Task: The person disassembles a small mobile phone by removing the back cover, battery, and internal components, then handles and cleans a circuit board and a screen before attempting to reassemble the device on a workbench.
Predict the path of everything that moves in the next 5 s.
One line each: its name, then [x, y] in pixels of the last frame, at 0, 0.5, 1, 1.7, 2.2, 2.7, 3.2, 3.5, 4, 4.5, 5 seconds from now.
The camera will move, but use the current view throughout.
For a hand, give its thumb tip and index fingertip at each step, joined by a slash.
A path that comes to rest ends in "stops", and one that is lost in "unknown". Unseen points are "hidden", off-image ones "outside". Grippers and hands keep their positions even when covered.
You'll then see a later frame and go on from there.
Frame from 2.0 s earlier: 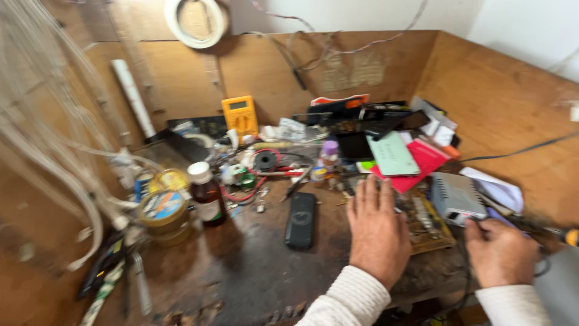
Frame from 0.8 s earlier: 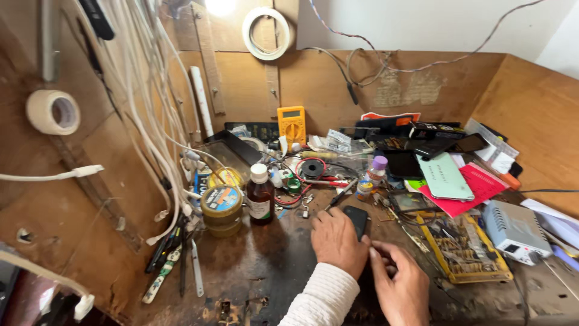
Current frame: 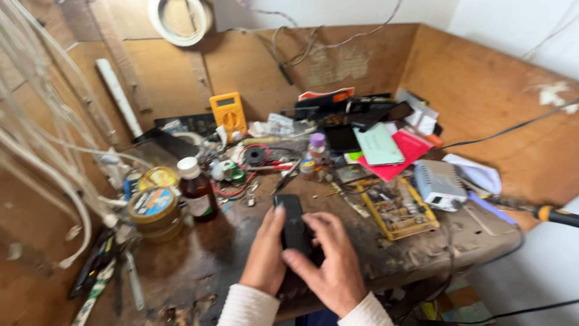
small black mobile phone body: [294, 228] [287, 224] [282, 226] [281, 222] [270, 224] [270, 226] [272, 226] [280, 226] [276, 221] [270, 222] [267, 221]
black phone back cover: [294, 228] [287, 224] [282, 226] [280, 222] [270, 224] [269, 226] [271, 226] [279, 224] [277, 218] [271, 221] [267, 221]
left hand: [279, 211]/[290, 203] [279, 220]/[283, 202] [266, 216]/[277, 203] [254, 212]/[273, 204] [268, 209]/[271, 205] [276, 215]/[270, 202] [272, 213]/[272, 207] [249, 212]/[278, 204] [257, 208]/[273, 204] [258, 207]/[270, 202] [262, 206]/[267, 200]
right hand: [290, 253]/[306, 217] [295, 256]/[302, 224] [305, 246]/[310, 229] [300, 242]/[309, 227] [282, 250]/[302, 235] [278, 251]/[303, 235] [280, 251]/[308, 244] [299, 228]/[311, 234] [304, 241]/[299, 227] [294, 242]/[285, 223] [294, 245]/[275, 216]

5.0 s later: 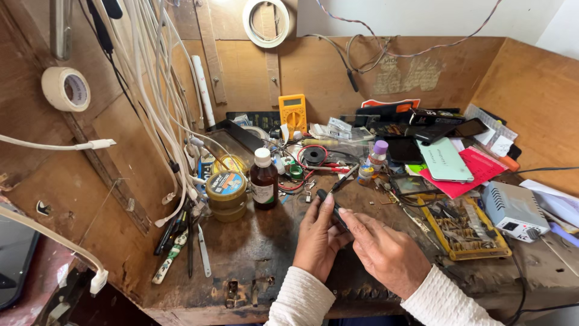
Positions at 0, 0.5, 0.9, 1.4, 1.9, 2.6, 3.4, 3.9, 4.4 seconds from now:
small black mobile phone body: [334, 213] [339, 208] [340, 217] [334, 219] [345, 221] [338, 221] [328, 221] [323, 223] [323, 223]
black phone back cover: [336, 212] [341, 207] [355, 202] [365, 208] [372, 209] [365, 206] [364, 204] [359, 202] [359, 202]
left hand: [328, 198]/[329, 194] [339, 205]/[331, 190] [334, 208]/[337, 191] [310, 200]/[332, 193] [322, 200]/[336, 180] [318, 199]/[339, 196] [345, 223]/[339, 214] [204, 237]/[200, 217] [202, 218]/[201, 218]
right hand: [358, 241]/[346, 208] [359, 241]/[348, 204] [373, 226]/[367, 208] [379, 223]/[377, 212] [369, 227]/[380, 211] [375, 226]/[386, 213] [373, 223]/[380, 215] [257, 225]/[255, 219] [218, 222]/[206, 207]

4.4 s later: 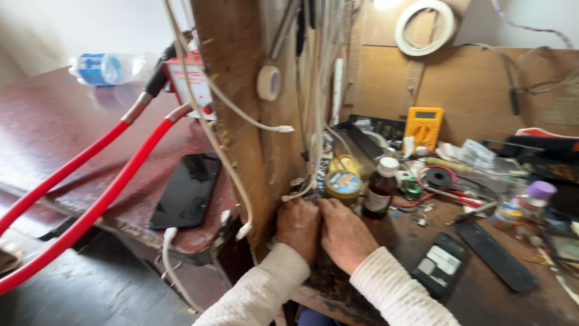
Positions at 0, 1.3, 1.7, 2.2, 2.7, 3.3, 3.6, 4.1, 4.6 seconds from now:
black phone back cover: [495, 256] [495, 256] [495, 256] [495, 256] [495, 256] [514, 242] stops
gold precision screwdriver: hidden hidden hidden [528, 232] [552, 249] [541, 275] [534, 288] [550, 280] [521, 232]
small bent metal wire: hidden hidden hidden [510, 275] [510, 275] [510, 275] [509, 273] [498, 272] [498, 272]
left hand: [310, 212]/[308, 211] [331, 238]/[330, 217] [377, 250]/[377, 228] [451, 267]/[429, 226] [450, 287]/[431, 239] [452, 285]/[429, 240] stops
right hand: [329, 222]/[321, 204] [351, 244]/[344, 207] [380, 250]/[379, 229] [538, 227]/[531, 223] [555, 241]/[547, 241] [508, 266]/[529, 279] [504, 282]/[527, 290] [530, 275]/[550, 279] [517, 230]/[521, 226]

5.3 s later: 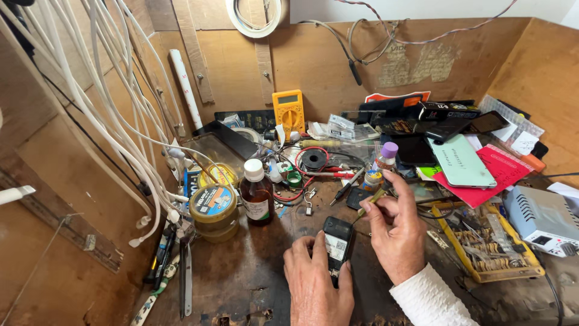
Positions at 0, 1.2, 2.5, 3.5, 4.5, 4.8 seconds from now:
small black mobile phone body: [335, 249] [337, 250] [337, 251] [326, 255] [309, 252] [309, 252]
gold precision screwdriver: [370, 203] [367, 204] [419, 201] [395, 216] [350, 198] [293, 225]
left hand: [344, 271]/[318, 231] [345, 270]/[320, 232] [346, 261]/[318, 229] [337, 279]/[333, 264] [324, 241]/[305, 225] [259, 239]/[266, 234]
right hand: [366, 204]/[388, 172] [361, 206]/[376, 173] [403, 200]/[405, 200] [382, 220]/[389, 211] [338, 201]/[349, 206] [275, 225]/[285, 225]

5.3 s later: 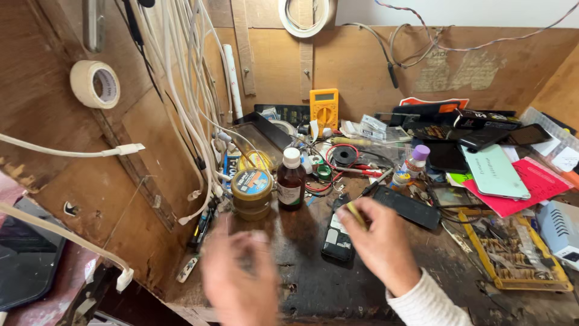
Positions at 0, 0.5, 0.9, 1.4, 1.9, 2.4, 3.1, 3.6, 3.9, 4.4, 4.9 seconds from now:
small black mobile phone body: [340, 237] [349, 221] [354, 212] [377, 235] [366, 223] [370, 229] [368, 230] stops
gold precision screwdriver: [357, 216] [417, 143] [409, 196] [416, 193] [416, 199] [394, 173] [372, 178] [367, 177] [369, 175] [365, 177] [364, 172]
left hand: [257, 235]/[228, 214] [376, 211]/[347, 190] [364, 222]/[337, 204] [390, 213]/[382, 212] [346, 201]/[364, 192] [356, 209]/[367, 188] [358, 211]/[368, 190] [356, 211]/[368, 190] [354, 209]/[365, 188] [352, 209]/[364, 189] [352, 211]/[361, 193]
right hand: [341, 213]/[346, 216] [408, 146]/[415, 157] [392, 215]/[413, 213] [408, 197]/[409, 196] [418, 196]/[414, 191] [387, 173]/[418, 148] [366, 185]/[388, 153] [364, 187]/[382, 152] [365, 180]/[378, 152] [359, 179]/[369, 153] [362, 173]/[369, 147]

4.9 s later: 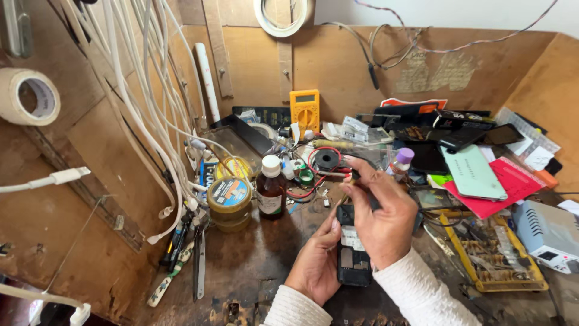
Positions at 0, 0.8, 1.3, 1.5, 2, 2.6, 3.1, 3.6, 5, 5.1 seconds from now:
gold precision screwdriver: [350, 182] [351, 183] [344, 186] [345, 185] [348, 184] [351, 181] [348, 179] [350, 183] [354, 226] [348, 229]
right hand: [348, 182]/[354, 155] [352, 183]/[354, 156] [346, 185]/[351, 159] [345, 182]/[350, 158] [349, 181]/[352, 157] [350, 187]/[354, 158] [346, 189]/[352, 164] [341, 190]/[354, 158] [347, 230]/[360, 202] [339, 233]/[355, 205]

